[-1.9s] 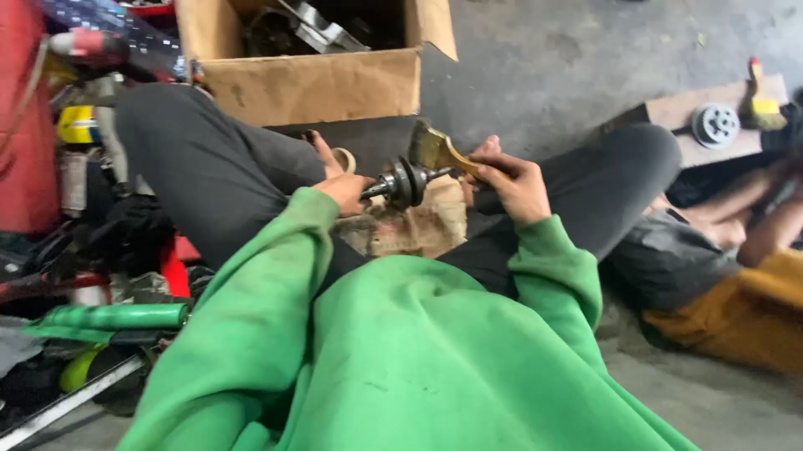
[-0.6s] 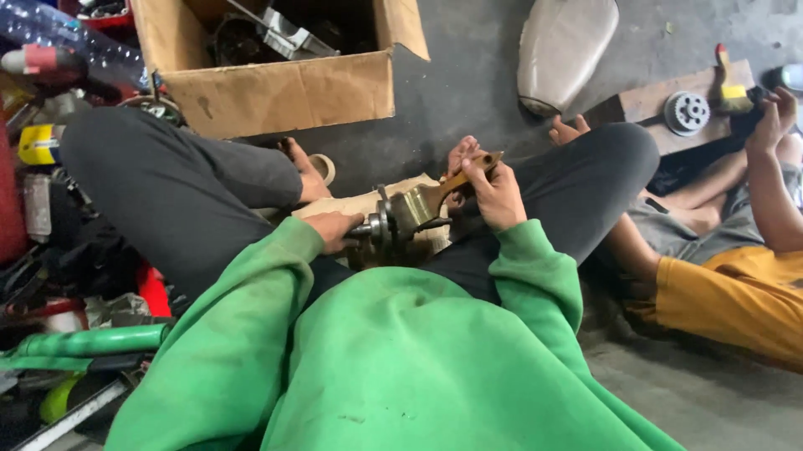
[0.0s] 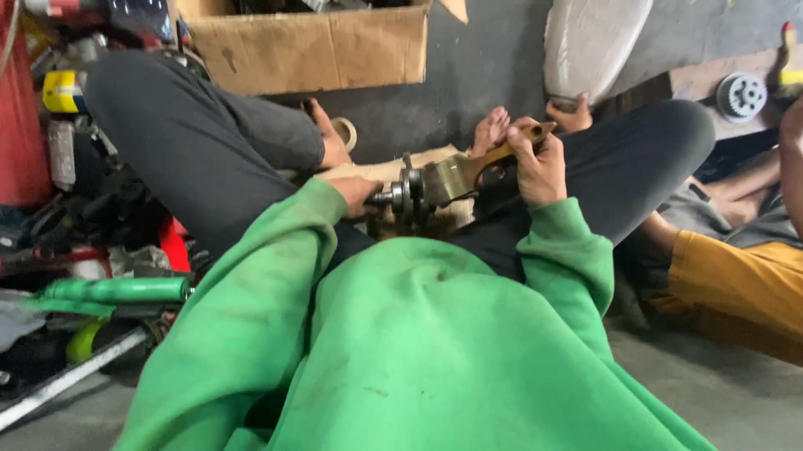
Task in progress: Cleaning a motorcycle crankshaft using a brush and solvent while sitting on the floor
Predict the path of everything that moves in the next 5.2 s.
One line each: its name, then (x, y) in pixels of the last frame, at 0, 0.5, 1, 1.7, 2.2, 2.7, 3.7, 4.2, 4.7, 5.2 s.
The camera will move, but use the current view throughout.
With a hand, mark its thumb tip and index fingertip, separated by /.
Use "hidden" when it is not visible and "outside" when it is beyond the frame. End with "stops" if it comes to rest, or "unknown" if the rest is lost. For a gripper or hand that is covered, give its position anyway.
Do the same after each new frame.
wooden-handled paintbrush: (472, 169) (495, 154) (466, 172) (467, 161) (472, 172) (482, 165) (468, 170) (484, 148) (467, 162) (474, 155)
left hand: (378, 213)/(373, 191) (369, 212)/(377, 188) (368, 204)/(373, 190) (359, 200)/(359, 185) (374, 201)/(376, 185) (375, 203)/(372, 190) (379, 187)/(385, 176) (378, 189)/(374, 184) stops
right hand: (510, 129)/(503, 140) (518, 131)/(511, 138) (503, 146)/(499, 140) (504, 130)/(503, 131) (507, 142)/(505, 141) (522, 136)/(520, 142) (503, 142)/(500, 145) (521, 132)/(517, 134) (499, 137)/(497, 140) (514, 136)/(511, 134)

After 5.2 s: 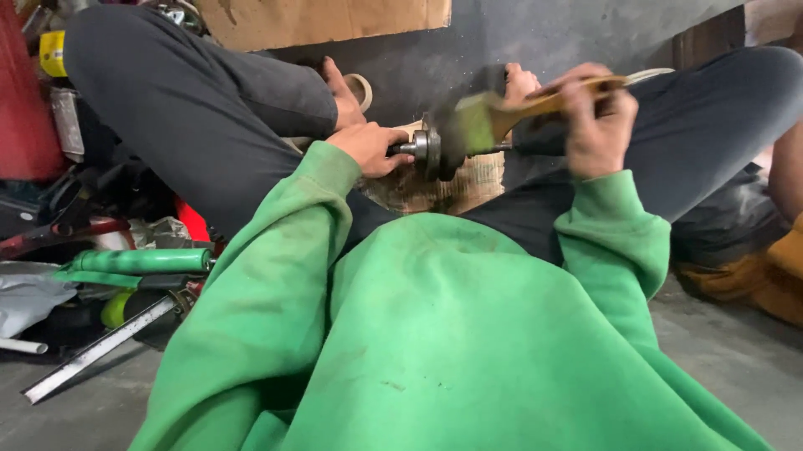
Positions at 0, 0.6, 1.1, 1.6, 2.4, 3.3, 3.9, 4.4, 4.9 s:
wooden-handled paintbrush: (514, 114) (542, 88) (520, 98) (494, 116) (484, 127) (505, 111) (510, 111) (515, 111) (537, 96)
left hand: (405, 158)/(401, 146) (406, 169)/(397, 149) (399, 158)/(411, 128) (402, 158)/(408, 144) (396, 157)/(410, 140) (393, 164)/(388, 143) (373, 159)/(384, 143) (375, 162)/(387, 150) (396, 168)/(406, 149)
right hand: (566, 86)/(562, 84) (569, 68)/(571, 72) (574, 69)/(567, 74) (539, 87)/(537, 82) (530, 95)/(525, 98) (551, 75)/(546, 83) (564, 76)/(558, 78) (562, 76)/(559, 82) (593, 67)/(580, 78)

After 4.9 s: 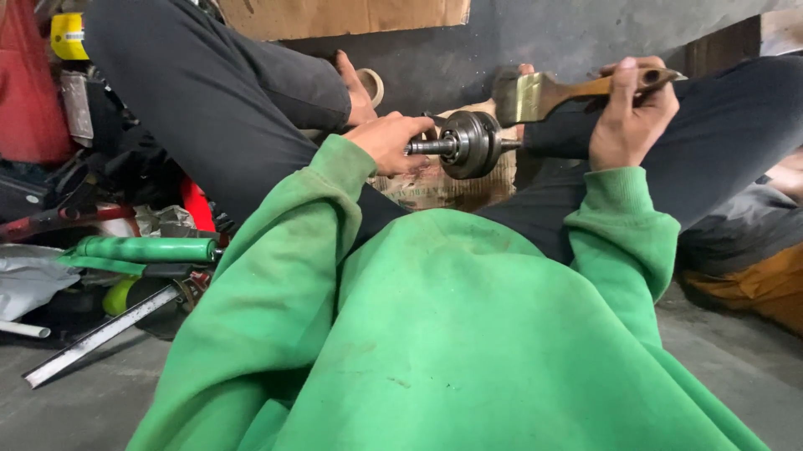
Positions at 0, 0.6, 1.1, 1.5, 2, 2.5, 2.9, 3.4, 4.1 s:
wooden-handled paintbrush: (567, 91) (527, 113) (554, 93) (565, 69) (514, 72) (514, 97) (519, 112) (514, 112) (509, 99)
left hand: (417, 161)/(427, 142) (431, 115)/(416, 137) (437, 139)/(428, 147) (438, 139)/(429, 146) (434, 124)/(420, 136) (429, 124)/(418, 137) stops
right hand: (629, 62)/(614, 74) (578, 82)/(569, 89) (615, 54)/(610, 63) (615, 48)/(608, 55) (538, 42)/(531, 45) (528, 54)/(533, 62) (548, 42)/(542, 54) (529, 58)/(532, 77) (522, 62)/(536, 84)

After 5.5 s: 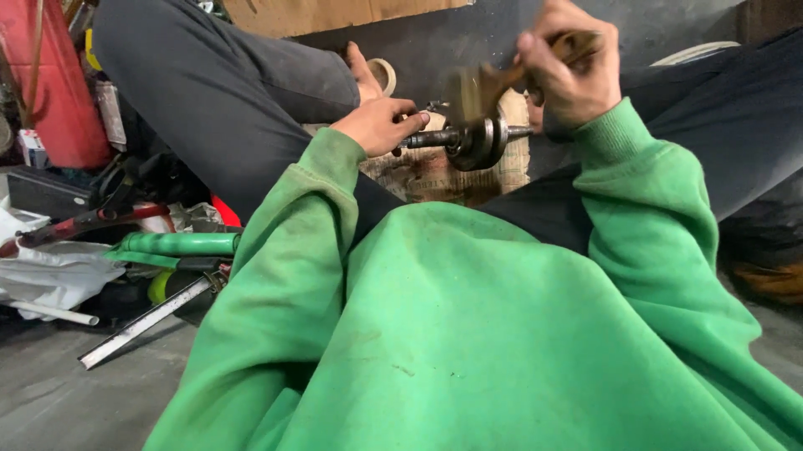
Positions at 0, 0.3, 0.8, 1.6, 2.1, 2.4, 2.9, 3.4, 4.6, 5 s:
wooden-handled paintbrush: (502, 83) (505, 87) (507, 96) (510, 108) (510, 120) (510, 125) (471, 93) (502, 103) (517, 107) (506, 73)
left hand: (423, 117)/(413, 126) (423, 117)/(414, 125) (423, 118)/(416, 128) (422, 119)/(412, 129) (420, 118)/(411, 129) (408, 105)/(404, 152) (372, 102)/(416, 122) (362, 105)/(409, 142) (369, 104)/(411, 146) (370, 104)/(414, 145)
right hand: (519, 41)/(531, 55) (521, 45)/(535, 61) (528, 47)/(535, 60) (521, 54)/(531, 68) (520, 59)/(526, 77) (515, 62)/(519, 88) (507, 61)/(502, 73) (504, 59)/(521, 83) (534, 41)/(536, 70) (530, 28)/(541, 54)

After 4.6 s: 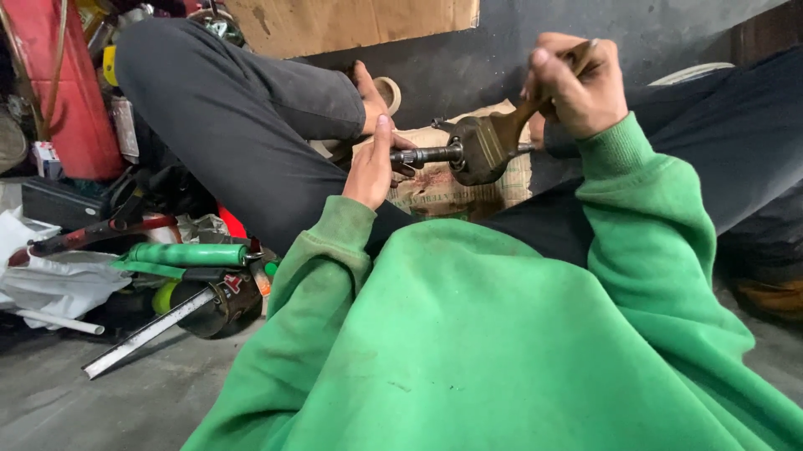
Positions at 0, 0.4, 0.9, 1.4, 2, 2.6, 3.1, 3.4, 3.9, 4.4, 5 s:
wooden-handled paintbrush: (517, 119) (507, 87) (523, 129) (530, 97) (560, 81) (575, 85) (543, 80) (544, 80) (558, 87) (571, 97) (674, 1)
left hand: (373, 115)/(414, 155) (375, 115)/(416, 155) (375, 115)/(415, 153) (422, 148)/(410, 136) (424, 148)/(421, 150) (426, 150)/(423, 152) (427, 151)/(422, 151) (426, 152)/(424, 150) (428, 150)/(423, 145) (437, 151)/(435, 150) (442, 177)/(444, 160)
right hand: (533, 57)/(535, 85) (530, 45)/(539, 70) (536, 62)/(538, 97) (581, 22)/(564, 53) (603, 22)/(588, 44) (606, 11)/(606, 24) (582, 15)/(575, 31) (585, 18)/(575, 35) (608, 16)/(594, 37) (574, 46)/(581, 63) outside

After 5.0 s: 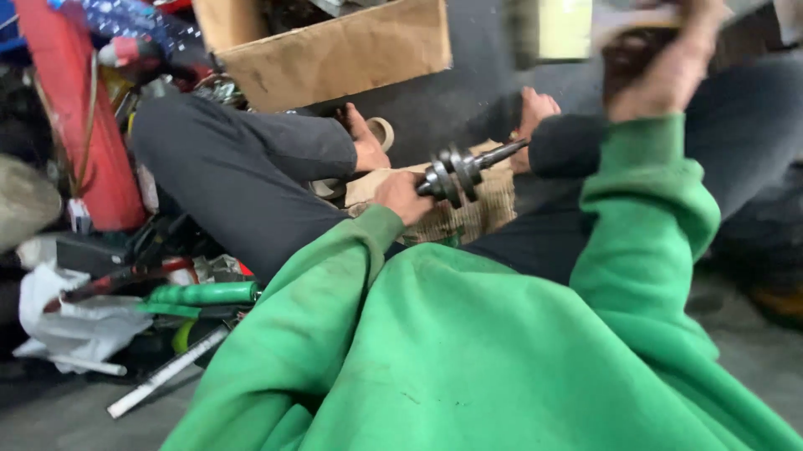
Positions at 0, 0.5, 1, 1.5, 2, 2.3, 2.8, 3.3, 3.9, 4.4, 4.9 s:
steel motorcycle crankshaft: (455, 175) (413, 148) (435, 148) (441, 151) (443, 151) (443, 149) (447, 145) (444, 145) (462, 161) (463, 165) (467, 172)
wooden-handled paintbrush: (602, 28) (493, 72) (518, 38) (505, 77) (523, 45) (513, 60) (542, 33) (519, 73) (549, 74) (525, 94) (484, 111)
left hand: (426, 201)/(427, 186) (440, 185)/(442, 185) (449, 187)/(446, 192) (455, 188)/(434, 190) (454, 191)/(450, 192) (453, 187)/(449, 192) (452, 186)/(444, 188) (438, 180)/(432, 177) (431, 194)/(429, 178) (433, 198)/(432, 176) (434, 204)/(435, 183)
right hand: outside/(665, 10) (530, 42)/(522, 56) (556, 6)/(556, 12) (556, 18)/(554, 18) outside (572, 4)/(569, 12) outside (589, 11)/(585, 9) (591, 12)/(584, 32) (569, 32)/(566, 49) (494, 69)/(502, 71)

